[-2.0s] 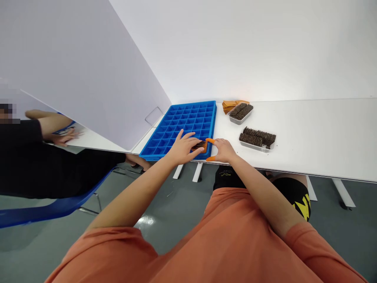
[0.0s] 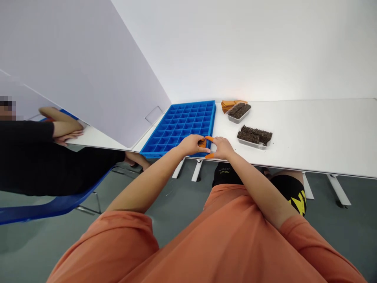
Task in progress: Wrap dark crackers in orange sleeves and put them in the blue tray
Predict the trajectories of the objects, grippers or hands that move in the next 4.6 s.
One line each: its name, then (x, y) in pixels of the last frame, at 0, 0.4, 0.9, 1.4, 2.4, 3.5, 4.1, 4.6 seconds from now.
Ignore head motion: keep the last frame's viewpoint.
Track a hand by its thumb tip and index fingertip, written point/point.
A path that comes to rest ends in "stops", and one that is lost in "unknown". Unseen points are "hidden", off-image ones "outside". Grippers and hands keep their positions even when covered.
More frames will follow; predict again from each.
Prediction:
left hand: (211, 151)/(200, 146) (212, 148)/(202, 147) (215, 144)/(209, 141) (214, 141)/(207, 132) (210, 146)/(203, 138) (210, 149)/(205, 142) (210, 149)/(204, 140) (210, 149)/(205, 139)
right hand: (206, 158)/(207, 138) (206, 157)/(207, 137) (210, 153)/(209, 134) (213, 151)/(210, 135) (214, 150)/(213, 136) stops

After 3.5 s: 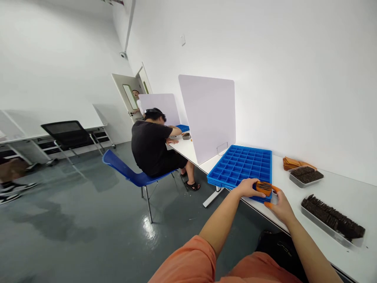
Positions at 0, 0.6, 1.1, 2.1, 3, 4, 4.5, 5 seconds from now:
left hand: (266, 198)/(261, 188) (266, 199)/(260, 186) (266, 199)/(262, 185) (266, 193)/(264, 182) (264, 194)/(260, 177) (256, 182)/(260, 181) (255, 185)/(260, 183) (254, 185)/(259, 185)

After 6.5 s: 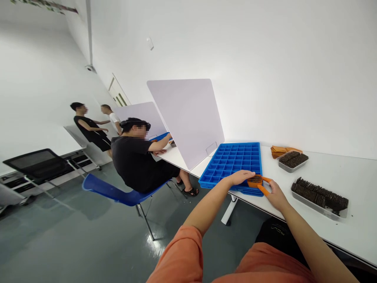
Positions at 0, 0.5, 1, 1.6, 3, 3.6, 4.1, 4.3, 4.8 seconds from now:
left hand: (256, 173)/(256, 179) (265, 194)/(255, 185) (265, 192)/(253, 185) (264, 191)/(256, 183) (263, 188)/(257, 168) (263, 192)/(255, 169) (263, 192)/(258, 174) (263, 192)/(258, 172) (255, 193)/(254, 177)

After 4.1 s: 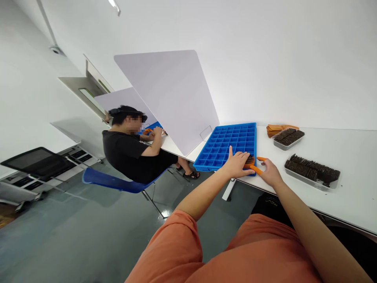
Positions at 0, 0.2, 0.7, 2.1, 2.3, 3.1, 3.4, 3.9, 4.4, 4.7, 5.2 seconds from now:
left hand: (256, 172)/(252, 155) (256, 172)/(251, 153) (248, 174)/(248, 159) (244, 164)/(242, 151) (242, 162)/(239, 150) (244, 159)/(237, 144) (246, 160)/(242, 147) (247, 161)/(245, 152) (247, 161)/(244, 153) (250, 154)/(249, 142) (265, 125)/(261, 122)
right hand: (253, 167)/(257, 158) (252, 166)/(257, 158) (251, 166)/(257, 158) (251, 163)/(256, 156) (251, 163)/(256, 157) (252, 162)/(256, 156) (251, 164)/(255, 157) (252, 163)/(255, 158) (251, 163)/(254, 158) (251, 164)/(254, 158) (248, 171)/(249, 163)

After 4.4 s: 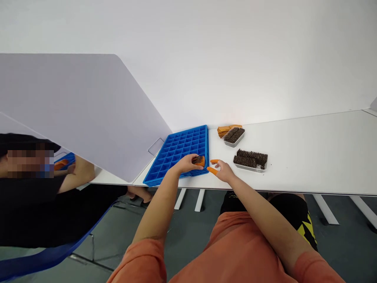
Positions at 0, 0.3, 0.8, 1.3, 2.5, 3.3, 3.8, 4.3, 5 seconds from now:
orange sleeve: hidden hidden hidden hidden (219, 130) (217, 131) (213, 130) (220, 114) (254, 146)
left hand: (203, 168)/(200, 161) (204, 161)/(202, 149) (216, 129)/(212, 127) unknown
right hand: (207, 169)/(210, 162) (208, 170)/(210, 163) (206, 178)/(206, 170) (204, 182)/(204, 172) (204, 182)/(205, 171) (203, 183)/(205, 174) (203, 182)/(205, 173) (204, 181)/(205, 173) (265, 147)/(269, 140)

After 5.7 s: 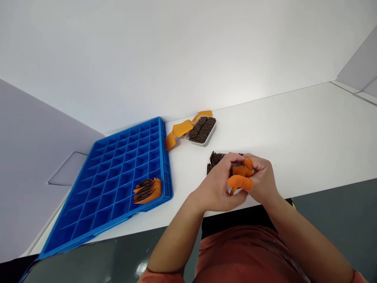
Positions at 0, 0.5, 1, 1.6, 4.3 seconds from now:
orange sleeve: (240, 171) (239, 175) (235, 170) (237, 168) (200, 150)
left hand: (242, 193)/(246, 162) (247, 181)/(242, 163) (245, 177)/(235, 158) (243, 165)/(240, 159) (206, 147)/(190, 138)
right hand: (223, 181)/(251, 180) (242, 175)/(250, 178) (241, 167)/(245, 174) (246, 171)/(243, 162) (250, 231)/(241, 183)

